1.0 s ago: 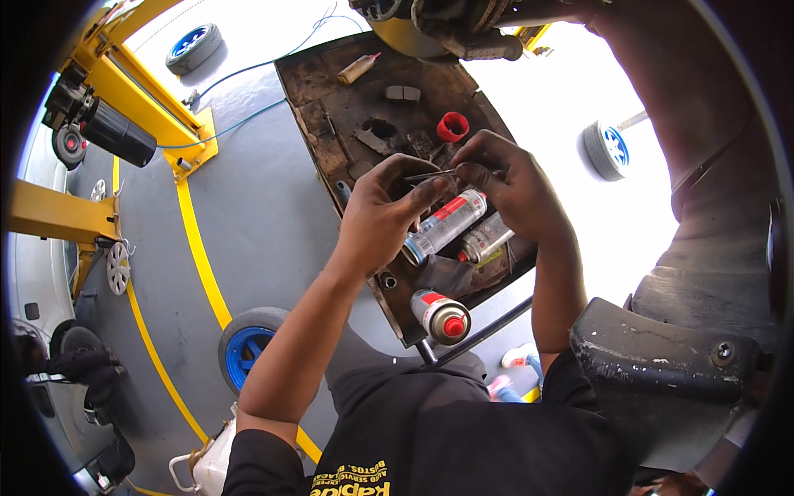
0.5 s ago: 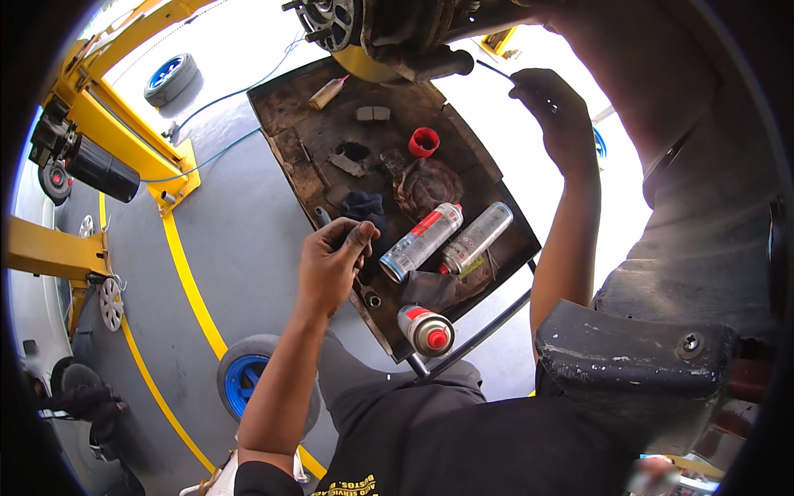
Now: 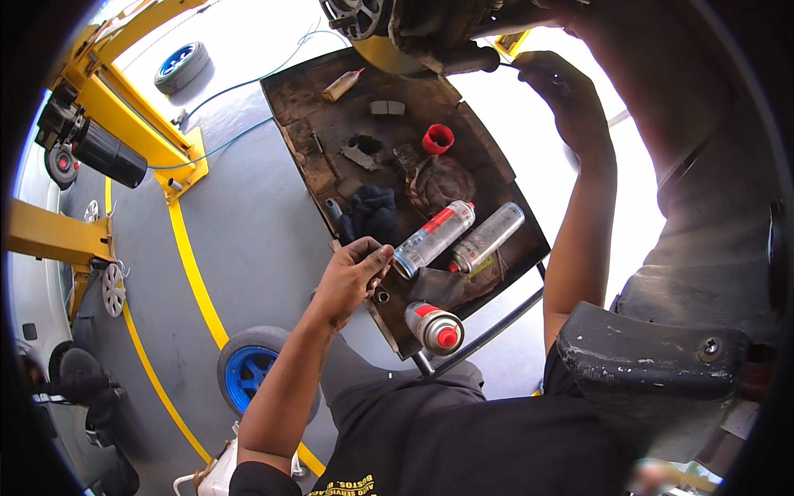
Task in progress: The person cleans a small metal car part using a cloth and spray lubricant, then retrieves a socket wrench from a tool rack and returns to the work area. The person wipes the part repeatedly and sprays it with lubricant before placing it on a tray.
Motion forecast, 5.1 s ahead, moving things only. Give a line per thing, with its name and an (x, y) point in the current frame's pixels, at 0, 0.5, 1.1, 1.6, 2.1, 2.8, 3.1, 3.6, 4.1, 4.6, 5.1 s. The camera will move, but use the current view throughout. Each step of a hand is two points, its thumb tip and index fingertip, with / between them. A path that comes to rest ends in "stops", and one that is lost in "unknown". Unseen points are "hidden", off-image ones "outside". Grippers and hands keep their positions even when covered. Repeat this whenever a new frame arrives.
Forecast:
thin metal rod tool: (511, 66) hidden hidden hidden (517, 81) (530, 73) (510, 69) hidden hidden hidden (503, 59)
left hand: (390, 246)/(390, 259) (446, 181)/(436, 173) (442, 201)/(439, 200) (423, 200)/(423, 207) (452, 182)/(437, 181) (409, 151)/(415, 163) (392, 175)/(387, 180) (400, 205)/(388, 193) (353, 231)/(356, 229) (422, 223)/(424, 228) (390, 216)/(397, 224)
right hand: (527, 74)/(518, 62) (499, 56)/(490, 49) (510, 62)/(501, 54) (509, 69)/(501, 68) (539, 83)/(535, 79) (557, 83)/(557, 75) (533, 79)/(530, 68) (521, 49)/(515, 38) (534, 40)/(529, 30) (497, 38)/(492, 43) (517, 43)/(516, 47)

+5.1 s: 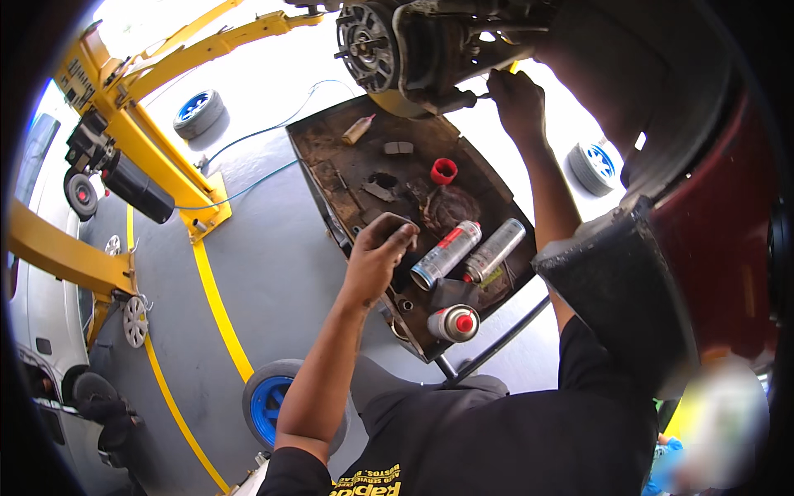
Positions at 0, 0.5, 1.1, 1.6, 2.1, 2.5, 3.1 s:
thin metal rod tool: (485, 95) (495, 161) (439, 208) (482, 254) (467, 245) (433, 227) (436, 226)
left hand: (410, 227)/(416, 233) (441, 213)/(440, 207) (397, 205)/(397, 208) (368, 242)/(372, 233) (426, 223)/(435, 215) (424, 198)/(441, 195) (432, 184)/(438, 182)
right hand: (494, 81)/(494, 84) (514, 140)/(521, 156) (463, 183)/(477, 203) (501, 265)/(505, 265) (482, 268)/(489, 262) (436, 247)/(442, 242) (439, 245)/(444, 243)

